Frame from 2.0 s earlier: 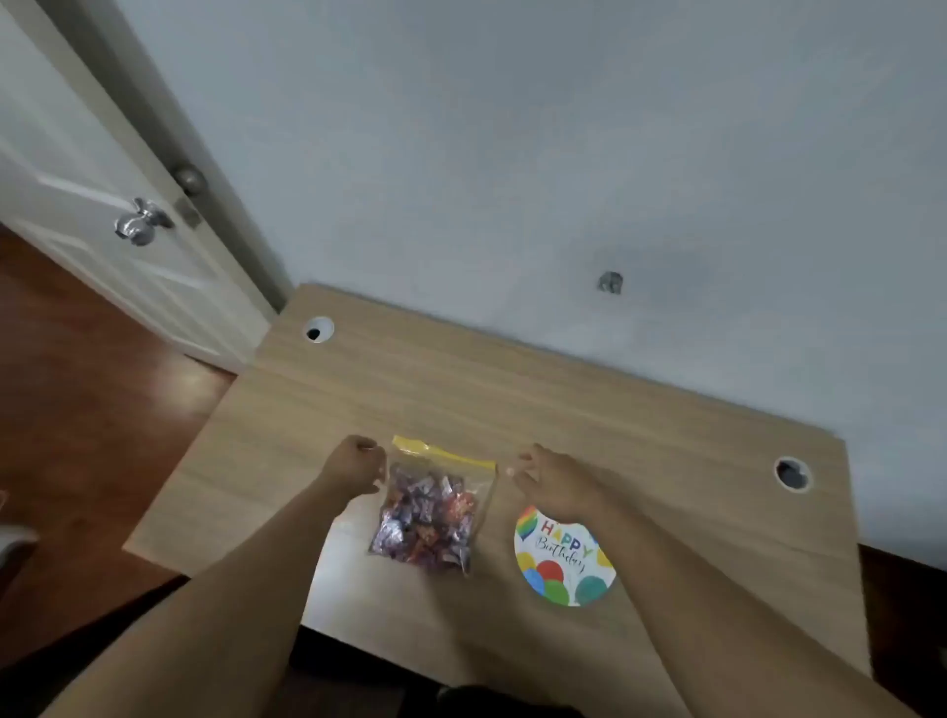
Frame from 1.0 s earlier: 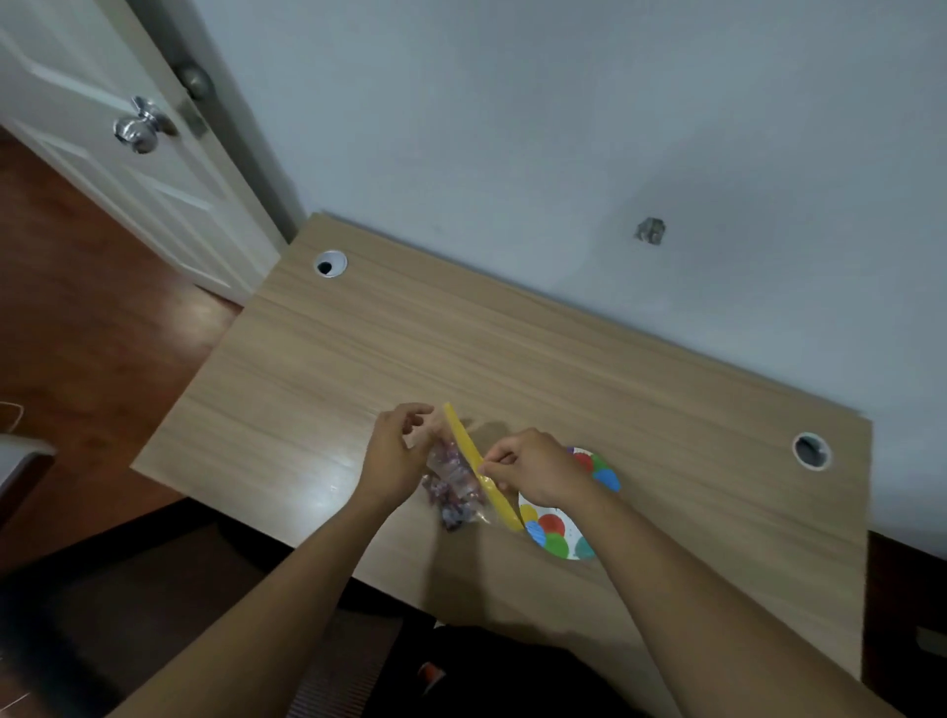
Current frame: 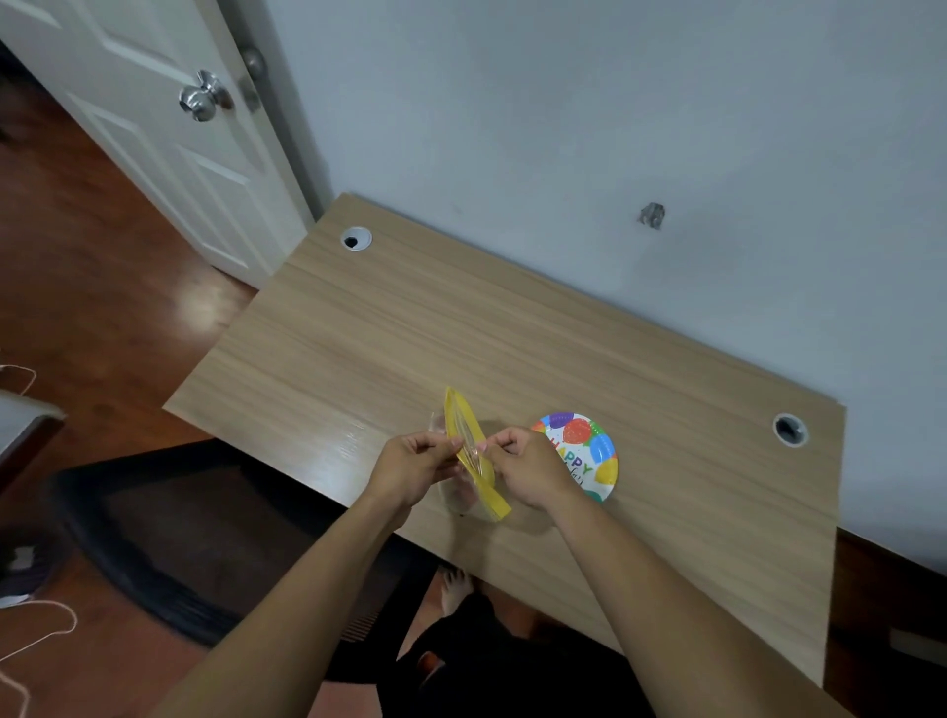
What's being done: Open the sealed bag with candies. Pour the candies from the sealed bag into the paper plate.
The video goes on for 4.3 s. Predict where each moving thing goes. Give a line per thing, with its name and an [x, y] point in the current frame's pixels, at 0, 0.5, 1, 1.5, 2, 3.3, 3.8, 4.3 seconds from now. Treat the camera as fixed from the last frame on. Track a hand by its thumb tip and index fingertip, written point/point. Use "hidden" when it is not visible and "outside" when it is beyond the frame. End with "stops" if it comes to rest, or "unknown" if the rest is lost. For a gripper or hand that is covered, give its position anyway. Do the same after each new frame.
clear zip bag with yellow seal: [472, 459] [472, 459] [463, 457] [469, 474] [526, 449] [550, 530] stops
left hand: [459, 444]/[461, 453] [445, 442]/[446, 456] [400, 453]/[403, 470] [424, 473]/[436, 417] [478, 426]/[493, 451] [544, 485]/[538, 503] [540, 498]/[535, 509] [544, 497]/[537, 518]
right hand: [478, 446]/[484, 456] [495, 440]/[499, 448] [514, 433]/[518, 439] [497, 434]/[508, 439] [617, 435]/[576, 432] [593, 523]/[582, 516] [596, 532]/[589, 507] [598, 528]/[588, 511]

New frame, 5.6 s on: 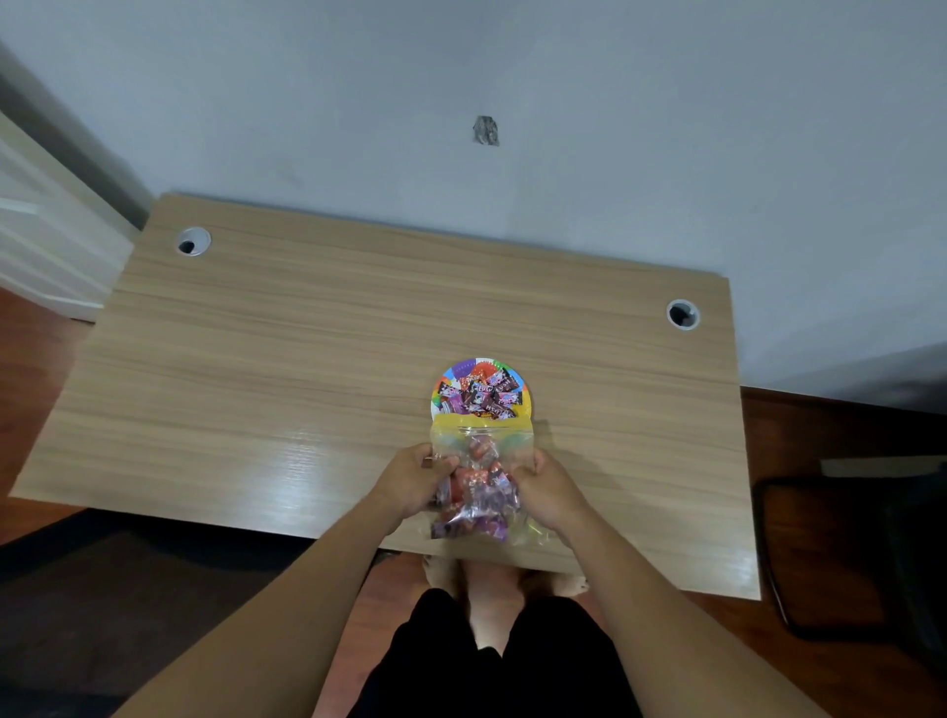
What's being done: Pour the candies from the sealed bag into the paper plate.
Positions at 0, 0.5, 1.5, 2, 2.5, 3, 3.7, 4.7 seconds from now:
left hand: [460, 457]/[459, 464] [468, 484]/[462, 471] [464, 483]/[461, 478] [465, 471]/[452, 484] [454, 467]/[465, 480] [461, 475]/[460, 475] [465, 460]/[467, 470] [419, 420]/[425, 427]
right hand: [515, 468]/[508, 461] [519, 469]/[513, 466] [496, 479]/[500, 461] [502, 472]/[508, 457] [505, 471]/[509, 457] [503, 466]/[503, 466] [498, 471]/[501, 465] [478, 458]/[475, 459]

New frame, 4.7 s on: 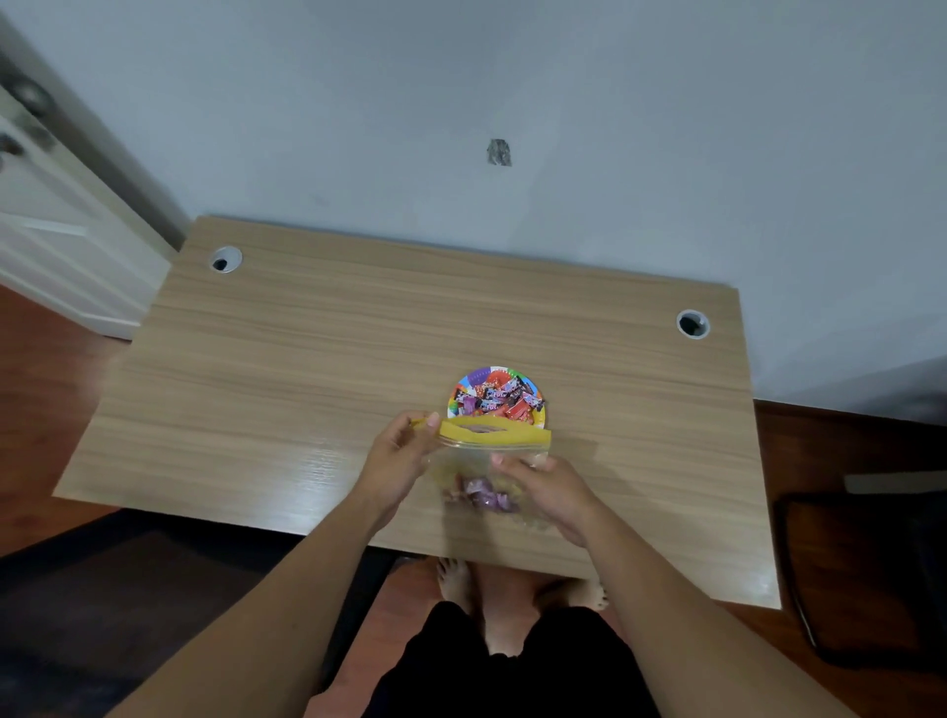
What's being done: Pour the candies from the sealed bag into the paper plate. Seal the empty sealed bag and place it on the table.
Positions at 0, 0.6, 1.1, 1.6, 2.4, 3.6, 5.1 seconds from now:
clear zip bag with yellow seal: [488, 465] [462, 428] [448, 411] [437, 404] [400, 369] [390, 363] [370, 340]
left hand: [437, 420]/[443, 428] [410, 419]/[408, 408] [421, 406]/[418, 399] [416, 385]/[400, 390] [369, 336]/[362, 345] [318, 338]/[334, 331] [277, 303]/[288, 311]
right hand: [494, 458]/[491, 460] [506, 406]/[500, 411] [438, 421]/[447, 405] [415, 385]/[425, 385] [374, 345]/[378, 348] [347, 332]/[372, 340] [415, 340]/[430, 341]

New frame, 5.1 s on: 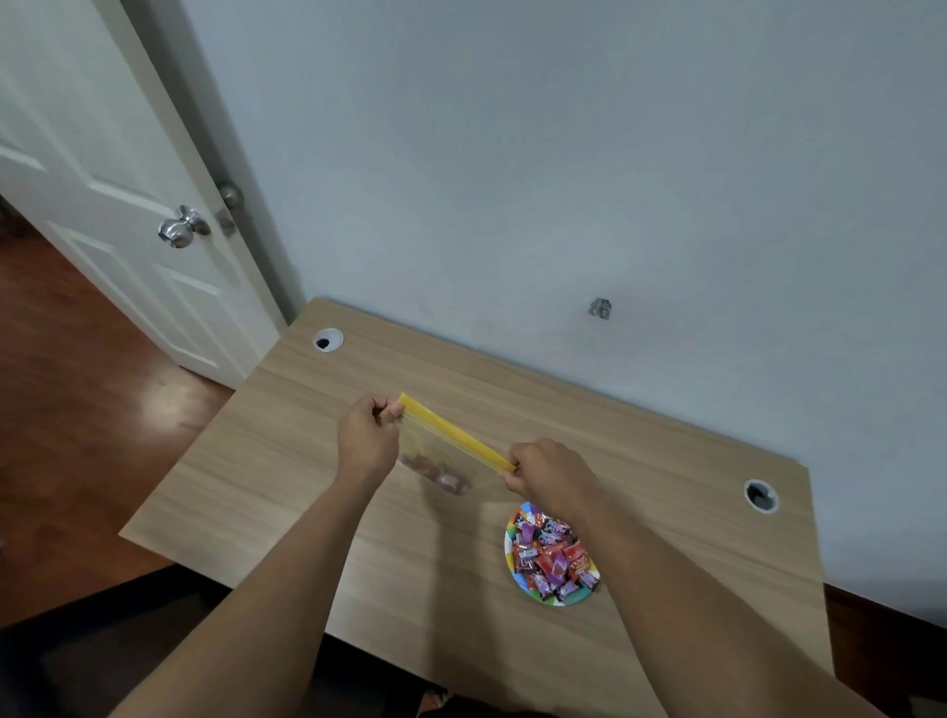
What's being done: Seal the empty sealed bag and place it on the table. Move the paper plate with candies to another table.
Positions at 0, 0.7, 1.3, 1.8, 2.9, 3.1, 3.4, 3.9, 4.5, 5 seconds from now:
colorful birthday paper plate: [552, 555] [552, 555] [552, 555] [552, 555] [589, 555] [617, 564] [685, 613] outside outside hidden
left hand: [389, 409]/[396, 417] [390, 394]/[393, 395] [463, 492]/[461, 495] [498, 533]/[498, 524] [557, 546]/[560, 544] [585, 553]/[590, 551] [656, 602]/[664, 597] outside outside unknown
right hand: [505, 470]/[516, 472] [508, 433]/[504, 431] [592, 521]/[599, 512] [596, 575]/[600, 575] [652, 583]/[656, 585] [687, 603]/[690, 603] [774, 685]/[774, 685] outside outside unknown

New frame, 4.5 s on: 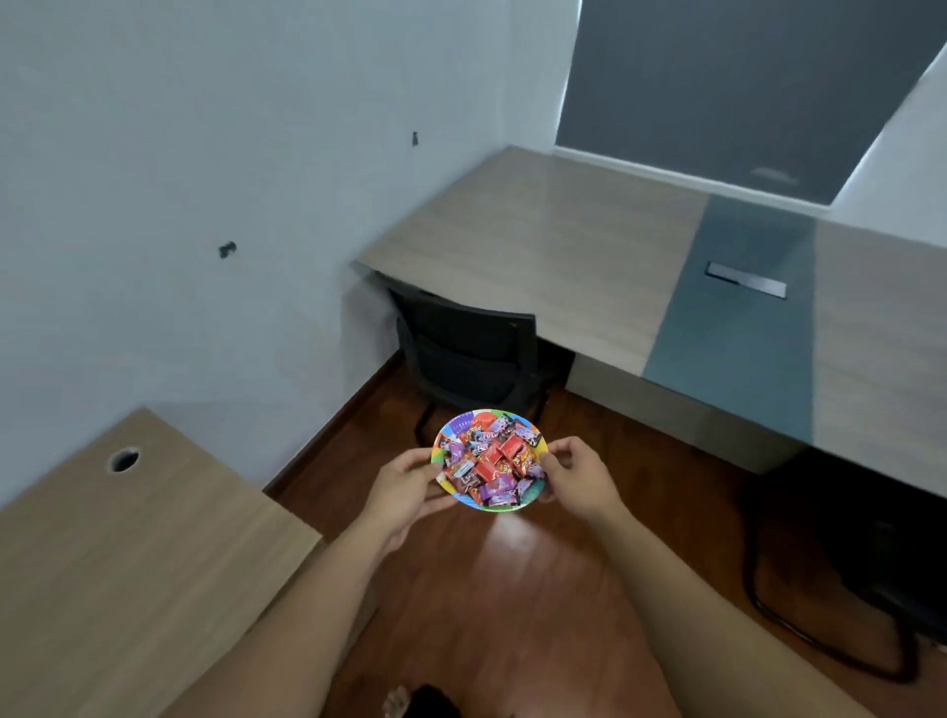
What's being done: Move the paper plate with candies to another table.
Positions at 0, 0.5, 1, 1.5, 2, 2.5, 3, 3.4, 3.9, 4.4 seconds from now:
colorful birthday paper plate: [490, 460] [661, 418] [751, 354] [800, 314] [793, 293] [769, 265] [763, 255] [756, 267] [748, 278] [746, 279]
left hand: [441, 463]/[448, 457] [619, 403]/[622, 402] [716, 334]/[718, 335] [772, 295]/[768, 299] [772, 275]/[770, 279] [744, 251]/[745, 254] [738, 244]/[741, 244] [733, 255]/[733, 256] [727, 266]/[729, 265] [719, 258]/[716, 263]
right hand: [544, 452]/[545, 457] [715, 427]/[718, 434] [804, 367]/[806, 375] [847, 327]/[848, 332] [830, 302]/[834, 305] [804, 271]/[806, 274] [794, 260]/[797, 260] [784, 271]/[787, 269] [776, 284]/[778, 283] [783, 288]/[778, 295]

